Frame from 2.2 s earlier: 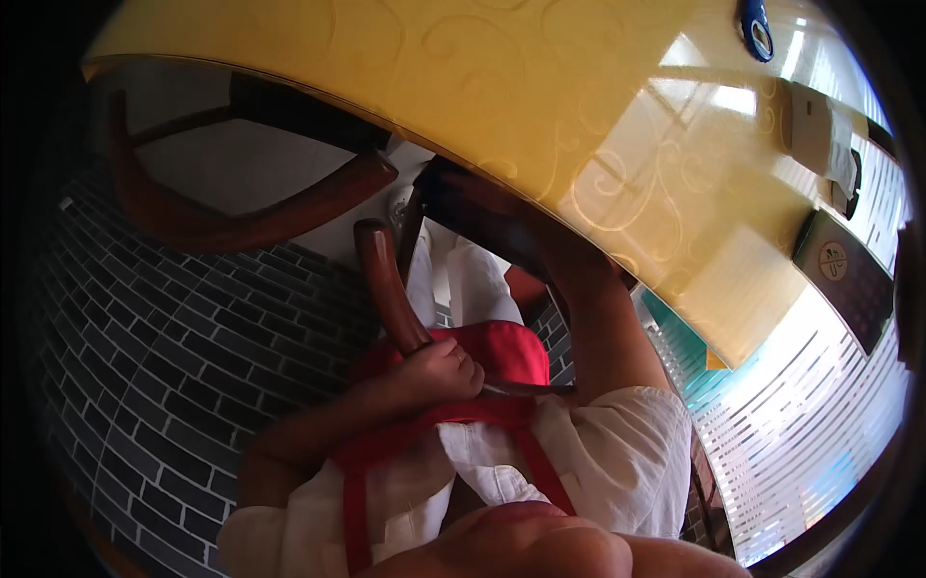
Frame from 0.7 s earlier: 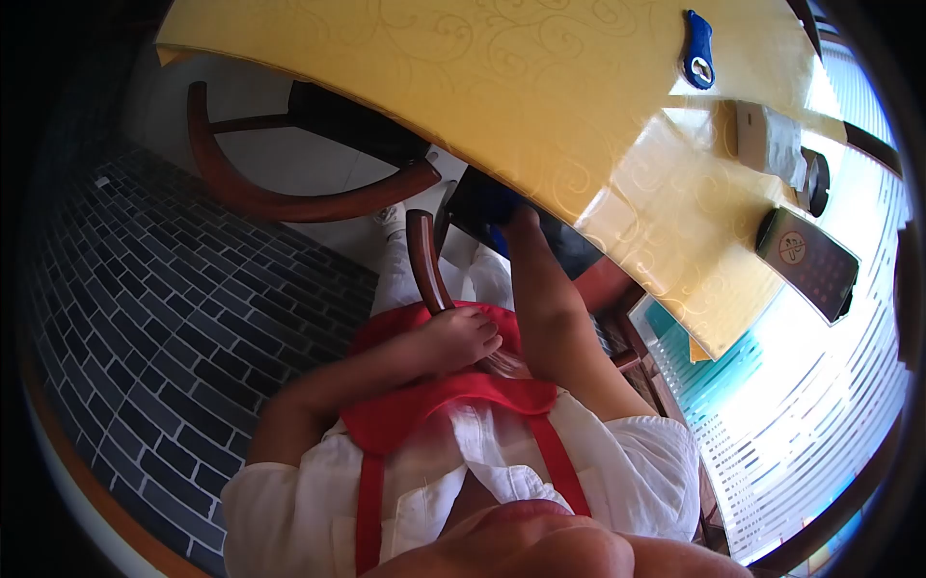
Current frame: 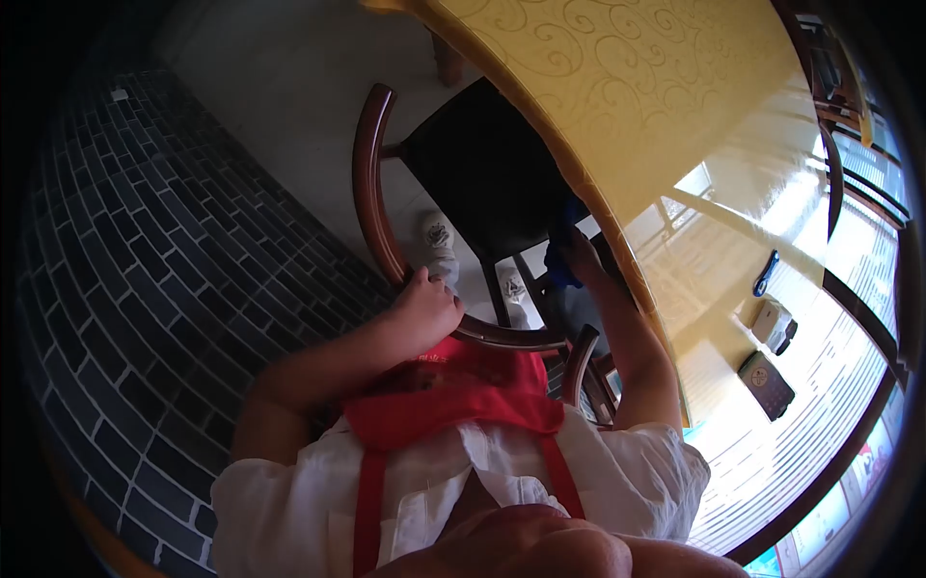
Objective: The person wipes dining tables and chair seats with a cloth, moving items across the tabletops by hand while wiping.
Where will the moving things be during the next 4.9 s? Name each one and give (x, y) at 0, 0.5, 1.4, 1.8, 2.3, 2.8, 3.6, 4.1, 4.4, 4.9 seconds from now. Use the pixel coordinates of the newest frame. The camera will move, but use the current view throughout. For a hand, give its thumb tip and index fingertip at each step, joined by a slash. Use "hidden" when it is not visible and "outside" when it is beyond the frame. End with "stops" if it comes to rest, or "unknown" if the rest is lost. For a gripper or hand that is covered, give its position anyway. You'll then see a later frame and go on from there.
blue cleaning cloth: (561, 257) hidden hidden (451, 194) (481, 238) (657, 152) (682, 116) outside outside outside
left hand: (442, 313)/(446, 302) (429, 214)/(426, 190) (425, 205)/(423, 194) (425, 202)/(423, 195) (420, 203)/(417, 202) (425, 232)/(423, 230) (178, 97)/(185, 91) outside outside unknown
right hand: (558, 249)/(561, 225) (565, 191)/(570, 172) (555, 193)/(549, 178) (471, 218)/(456, 204) (477, 219)/(481, 210) (668, 198)/(691, 158) (649, 120)/(689, 132) outside outside outside

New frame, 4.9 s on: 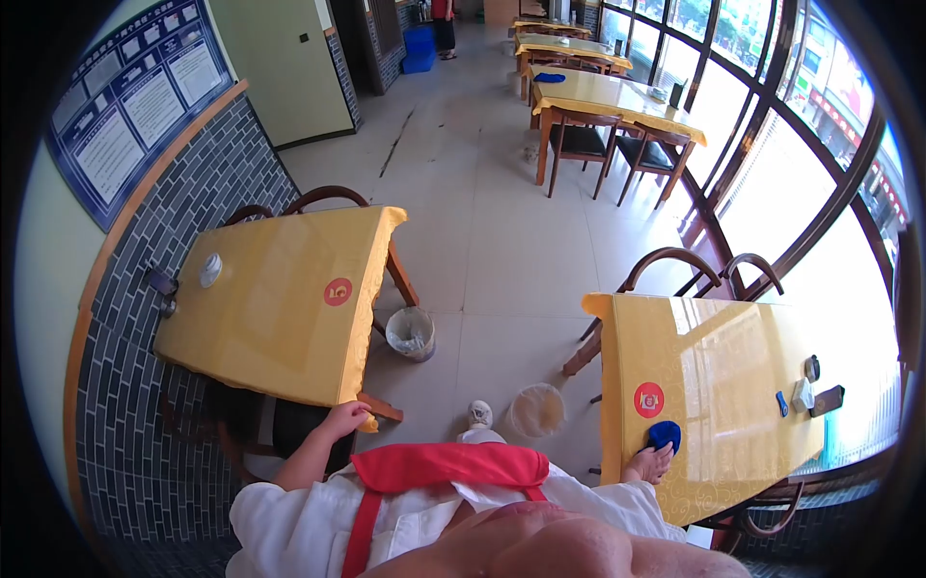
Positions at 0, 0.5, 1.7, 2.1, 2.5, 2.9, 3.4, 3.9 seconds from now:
blue cleaning cloth: (663, 436) (653, 366) (661, 323) (651, 228) (607, 141) (577, 119) (561, 114) (563, 117)
left hand: (366, 417)/(367, 410) (387, 316)/(389, 313) (489, 184)/(491, 187) (515, 163)/(516, 166) (548, 135)/(552, 138) (560, 114)/(564, 125) (556, 105)/(562, 119) (556, 109)/(559, 112)
right hand: (652, 449)/(671, 443) (640, 376)/(658, 372) (652, 318)/(667, 322) (658, 225)/(657, 222) (628, 142)/(612, 135) (593, 116)/(578, 117) (576, 110)/(565, 110) (578, 115)/(571, 115)

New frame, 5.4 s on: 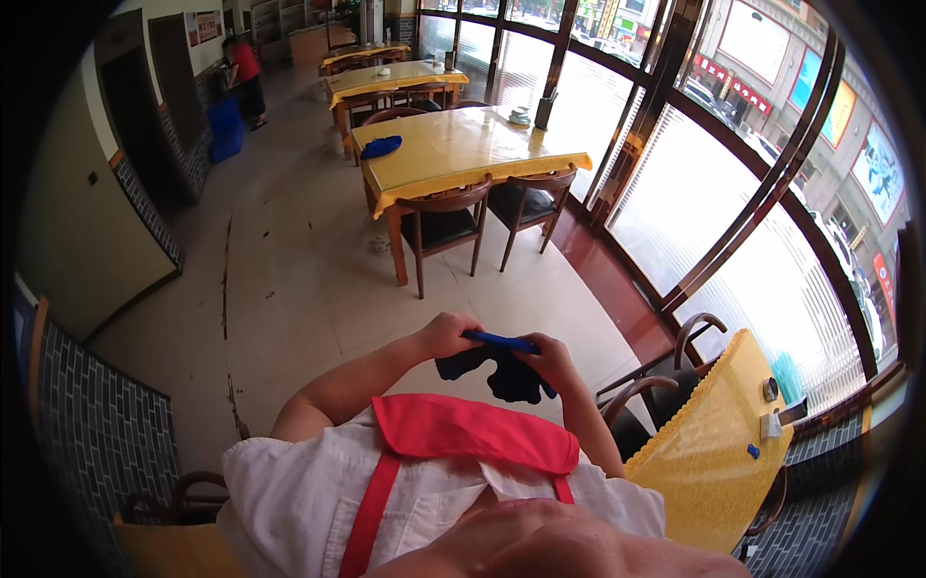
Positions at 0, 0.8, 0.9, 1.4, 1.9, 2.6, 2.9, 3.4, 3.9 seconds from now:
blue cleaning cloth: (498, 363) (486, 346) (490, 347) (484, 340) (469, 349) (469, 359) (467, 359) stops
left hand: (479, 346)/(484, 335) (415, 314)/(423, 305) (416, 310)/(417, 300) (449, 313)/(452, 315) (465, 332)/(472, 326) (473, 332)/(479, 331) (471, 329)/(478, 328) stops
right hand: (518, 352)/(517, 340) (569, 360)/(565, 350) (577, 358)/(574, 350) (531, 337)/(520, 328) (485, 343)/(483, 331) (483, 351)/(482, 340) (482, 353)/(485, 333) (473, 353)/(477, 326) (472, 348)/(473, 339)

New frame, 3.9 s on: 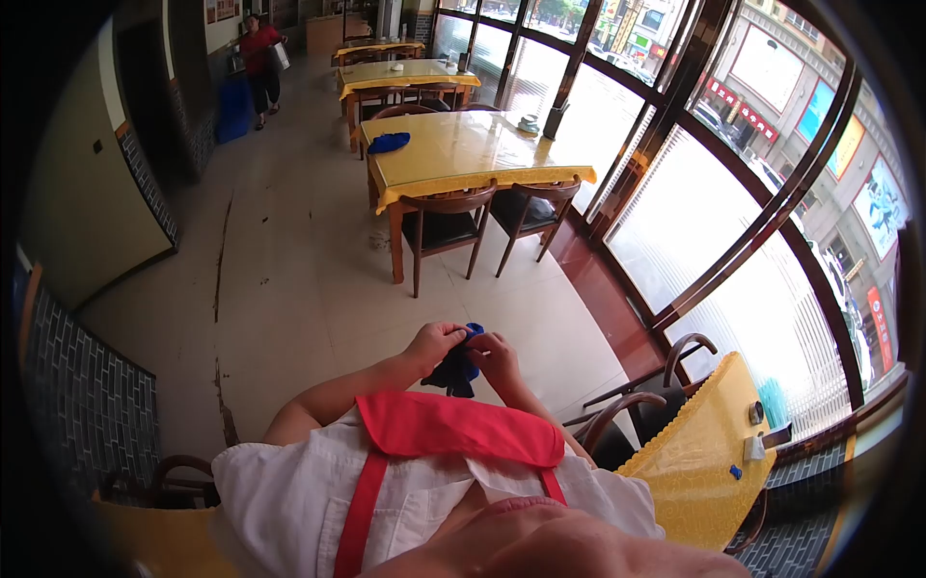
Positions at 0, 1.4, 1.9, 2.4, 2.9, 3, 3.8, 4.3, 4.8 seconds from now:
blue cleaning cloth: (457, 363) (451, 373) (452, 374) (451, 367) (446, 349) (445, 353) (438, 363) (441, 374) (448, 371)
left hand: (464, 329)/(472, 331) (461, 338)/(465, 337) (463, 341)/(466, 341) (461, 347)/(465, 337) (440, 327)/(445, 318) (440, 328)/(445, 319) (429, 343)/(441, 327) (427, 355)/(433, 350) (429, 356)/(437, 344)

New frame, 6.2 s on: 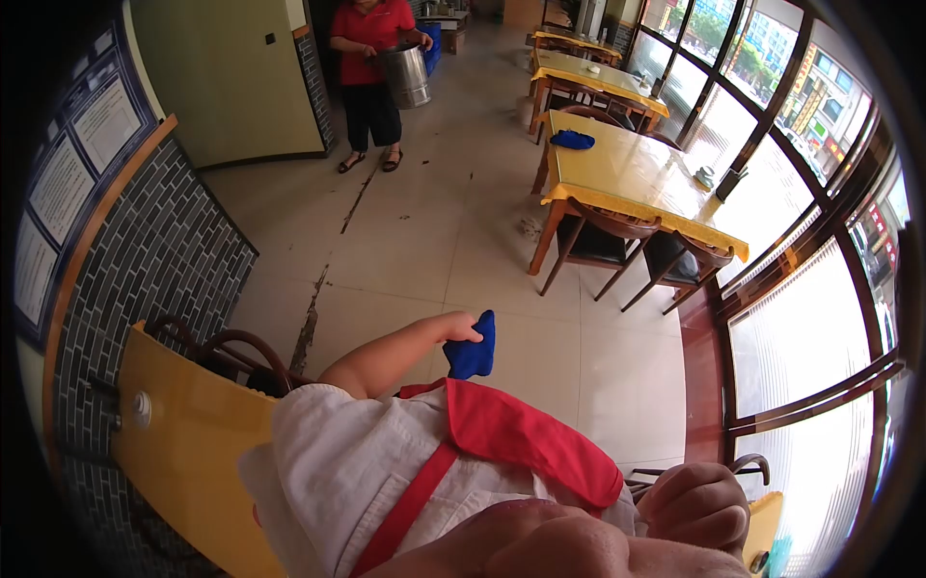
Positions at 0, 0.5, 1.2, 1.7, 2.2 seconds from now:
blue cleaning cloth: (472, 347) (430, 359) (410, 370) (423, 359) (436, 348)
left hand: (480, 342)/(478, 338) (438, 352)/(432, 345) (408, 372)/(407, 364) unknown
right hand: outside outside/(723, 554) (793, 537)/(813, 450) unknown

